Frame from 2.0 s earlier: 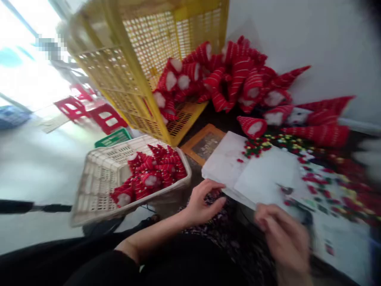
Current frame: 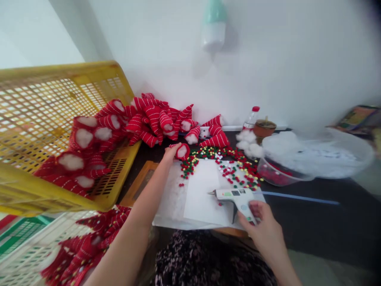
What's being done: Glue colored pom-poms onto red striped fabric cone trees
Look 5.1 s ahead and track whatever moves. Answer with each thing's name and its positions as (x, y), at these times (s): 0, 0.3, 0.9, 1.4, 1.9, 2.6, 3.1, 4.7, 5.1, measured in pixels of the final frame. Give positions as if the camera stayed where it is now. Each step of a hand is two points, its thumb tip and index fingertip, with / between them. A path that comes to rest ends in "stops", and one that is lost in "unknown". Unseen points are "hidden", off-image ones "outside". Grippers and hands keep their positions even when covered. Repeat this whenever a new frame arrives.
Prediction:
red striped fabric cone: (181, 151) (181, 147) (199, 149) (202, 146) (204, 148) (200, 144) (200, 144) (197, 142) (201, 143)
white hot glue gun: (238, 199) (254, 178) (238, 147) (239, 150) (235, 152) (230, 158) hidden (236, 157) (232, 157)
left hand: (181, 142)/(176, 144) (179, 140)/(181, 142) (200, 146)/(199, 143) (200, 150)/(199, 141) (202, 150)/(201, 143) (204, 152)/(197, 140) stops
right hand: (239, 209)/(249, 204) (245, 190)/(252, 193) (227, 152)/(224, 158) (230, 154)/(225, 154) (226, 154)/(224, 152) (222, 163)/(220, 162) unknown

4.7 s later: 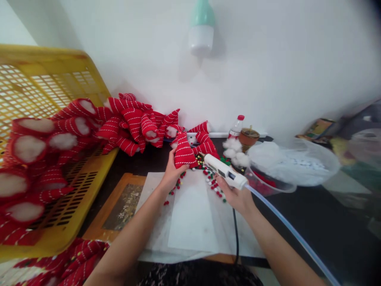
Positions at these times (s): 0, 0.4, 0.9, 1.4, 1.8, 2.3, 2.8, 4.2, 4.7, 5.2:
white hot glue gun: (226, 172) (223, 172) (220, 174) (228, 171) (224, 171) (274, 172) (224, 171) (230, 170) (226, 169) (225, 170)
left hand: (190, 165)/(179, 149) (190, 164)/(182, 149) (189, 162)/(182, 148) (189, 164)/(180, 148) (191, 169)/(184, 149) (181, 160)/(175, 150) (190, 169)/(184, 151) (186, 166)/(181, 149) (186, 167)/(184, 152) unknown
right hand: (216, 177)/(215, 179) (214, 179)/(213, 185) (213, 179)/(213, 187) (221, 176)/(215, 184) (216, 176)/(216, 187) (266, 173)/(248, 170) (217, 176)/(215, 186) (221, 174)/(217, 182) (217, 174)/(218, 187) (216, 175)/(218, 187)

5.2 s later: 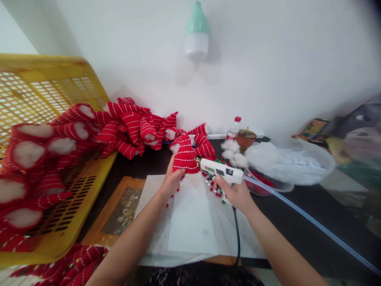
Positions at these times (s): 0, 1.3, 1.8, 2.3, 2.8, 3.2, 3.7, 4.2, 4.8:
white hot glue gun: (223, 171) (217, 177) (216, 177) (228, 171) (223, 173) (221, 173) (238, 169) (227, 170) (226, 170)
right hand: (215, 176)/(216, 188) (209, 183)/(212, 193) (208, 183)/(210, 189) (222, 175)/(215, 182) (214, 178)/(214, 187) (214, 179)/(213, 186) (230, 171)/(220, 174) (222, 171)/(217, 184) (218, 172)/(219, 185)

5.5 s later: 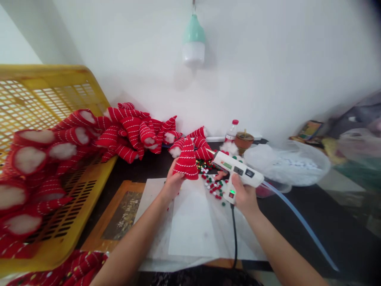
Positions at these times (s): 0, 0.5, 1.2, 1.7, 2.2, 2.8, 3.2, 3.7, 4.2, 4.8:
red striped fabric cone: (187, 161) (192, 164) (192, 163) (190, 163) (192, 165) (192, 164) (190, 163) (185, 159) (180, 158) (186, 160)
white hot glue gun: (238, 171) (227, 172) (226, 171) (227, 171) (230, 170) (229, 171) (233, 171) (237, 169) (213, 216) (211, 220)
left hand: (185, 173)/(183, 155) (191, 178)/(187, 160) (191, 178)/(187, 160) (189, 176)/(185, 159) (191, 179)/(187, 160) (190, 179)/(187, 161) (189, 176)/(185, 160) (183, 172)/(180, 155) (178, 169)/(177, 156) (183, 173)/(183, 155)
right hand: (231, 174)/(221, 175) (219, 175)/(215, 185) (218, 176)/(218, 188) (218, 175)/(217, 179) (222, 174)/(218, 181) (221, 175)/(222, 186) (224, 174)/(218, 179) (237, 170)/(225, 175) (211, 214)/(219, 225) (193, 170)/(195, 168)

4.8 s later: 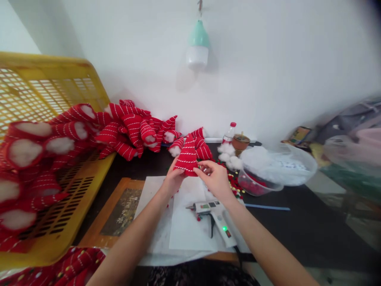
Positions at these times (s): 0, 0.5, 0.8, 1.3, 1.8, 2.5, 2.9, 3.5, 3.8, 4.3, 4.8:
right hand: (195, 167)/(196, 166) (256, 152)/(256, 160) (209, 155)/(208, 154) (217, 148)/(214, 151) (214, 151)/(211, 155) (205, 158)/(203, 161) (201, 161)/(201, 163) (205, 167)/(203, 170) (198, 170)/(194, 173) unknown

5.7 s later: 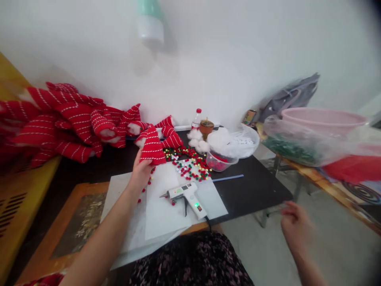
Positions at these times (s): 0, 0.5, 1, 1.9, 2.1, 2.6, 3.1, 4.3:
right hand: (281, 212)/(283, 203) (197, 169)/(194, 173) (183, 173)/(178, 175) (175, 149)/(170, 148) (181, 160)/(177, 161) (181, 169)/(178, 171) (183, 166)/(177, 168) (182, 158)/(180, 158)

